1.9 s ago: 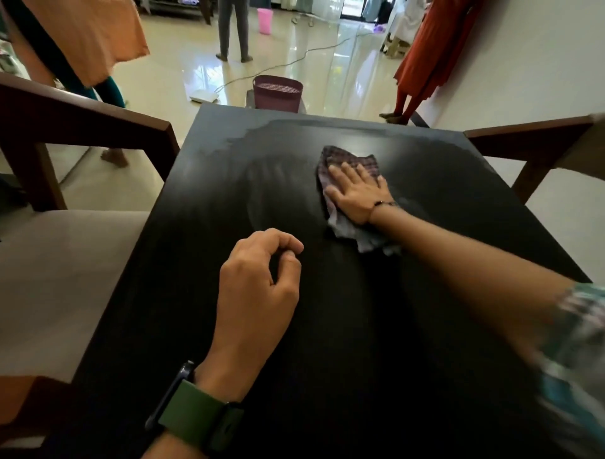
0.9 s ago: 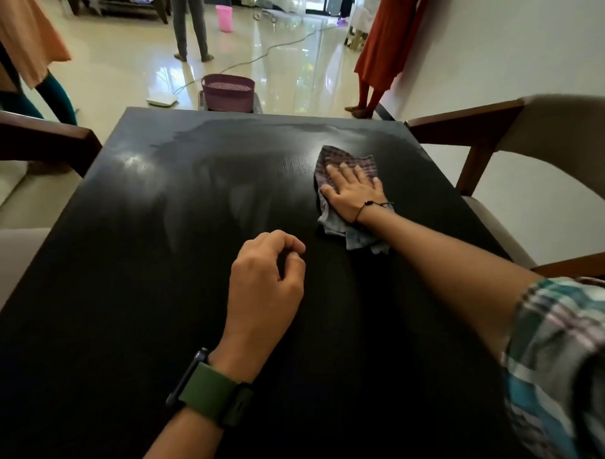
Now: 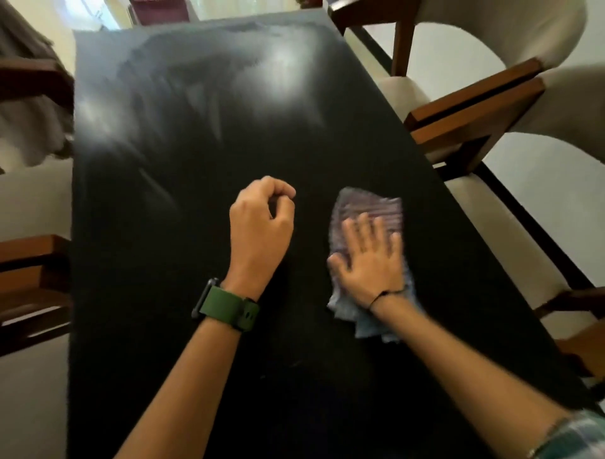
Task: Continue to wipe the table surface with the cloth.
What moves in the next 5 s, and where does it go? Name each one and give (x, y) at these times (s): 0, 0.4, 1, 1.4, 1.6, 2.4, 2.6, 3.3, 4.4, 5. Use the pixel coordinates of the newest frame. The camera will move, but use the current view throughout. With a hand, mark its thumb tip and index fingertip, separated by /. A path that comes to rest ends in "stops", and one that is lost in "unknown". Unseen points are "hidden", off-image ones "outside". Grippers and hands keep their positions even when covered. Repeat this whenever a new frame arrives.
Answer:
purple and blue checkered cloth: (371, 263) (342, 348) (347, 440) (492, 340) (398, 307) (482, 382) (343, 458) (208, 201) (132, 440) (128, 328)
left hand: (285, 195)/(297, 192) (295, 244)/(313, 243) (374, 316)/(392, 312) (338, 306)/(355, 302) (286, 328)/(302, 324) (184, 376)/(199, 369) (201, 360)/(213, 356) (165, 317)/(173, 308) outside (2, 337)/outside
right hand: (333, 253)/(351, 217) (306, 363)/(295, 316) (307, 458)/(288, 402) (459, 322)/(474, 288) (361, 299)/(375, 260) (442, 363)/(456, 326) outside/(299, 425) (175, 214)/(172, 181) outside (91, 358)/(70, 322)

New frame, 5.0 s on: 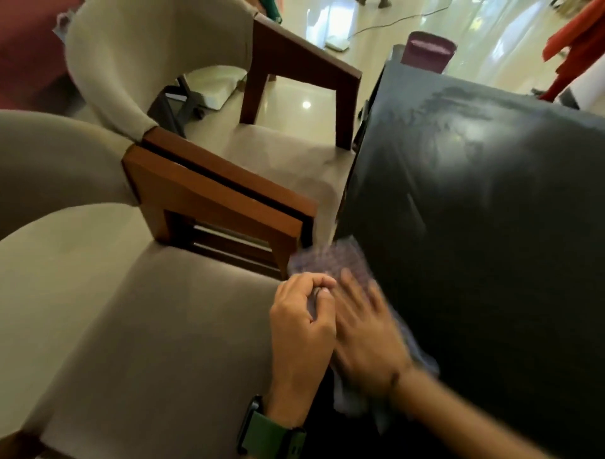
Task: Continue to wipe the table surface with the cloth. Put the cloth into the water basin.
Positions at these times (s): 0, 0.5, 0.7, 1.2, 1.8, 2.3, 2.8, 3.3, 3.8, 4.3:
purple and blue checkered cloth: (357, 326) (377, 154) (380, 141) (428, 221) (498, 290) (494, 161) outside outside outside outside
left hand: (328, 288)/(341, 284) (372, 201)/(384, 202) (385, 196)/(397, 195) (404, 192)/(416, 191) (464, 157)/(477, 155) (504, 189)/(519, 187) (598, 238)/outside outside outside outside
right hand: (317, 329)/(313, 287) (351, 147)/(356, 128) (357, 133)/(366, 114) (399, 218)/(403, 184) (450, 281)/(456, 242) (473, 153)/(483, 137) outside (596, 381)/outside outside outside

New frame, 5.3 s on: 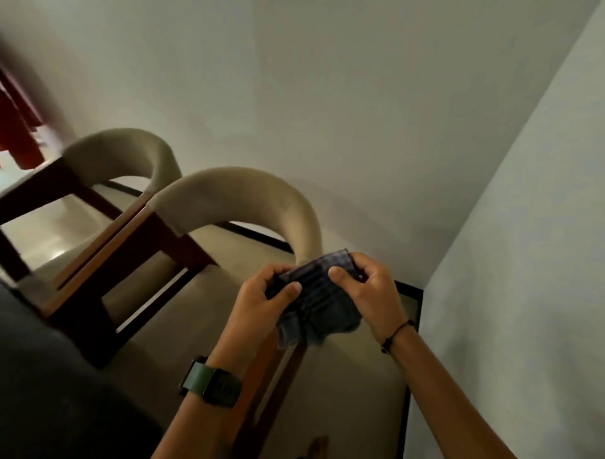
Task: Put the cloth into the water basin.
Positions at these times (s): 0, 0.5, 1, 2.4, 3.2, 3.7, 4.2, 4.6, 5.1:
purple and blue checkered cloth: (317, 298) (358, 160) (322, 126) (94, 94) outside outside outside outside outside
left hand: (299, 283)/(300, 271) (349, 153)/(349, 148) (315, 121)/(309, 118) (84, 91)/(78, 86) outside outside outside outside outside
right hand: (326, 267)/(327, 261) (368, 153)/(367, 137) (322, 124)/(319, 110) (93, 91)/(84, 85) outside outside outside outside outside

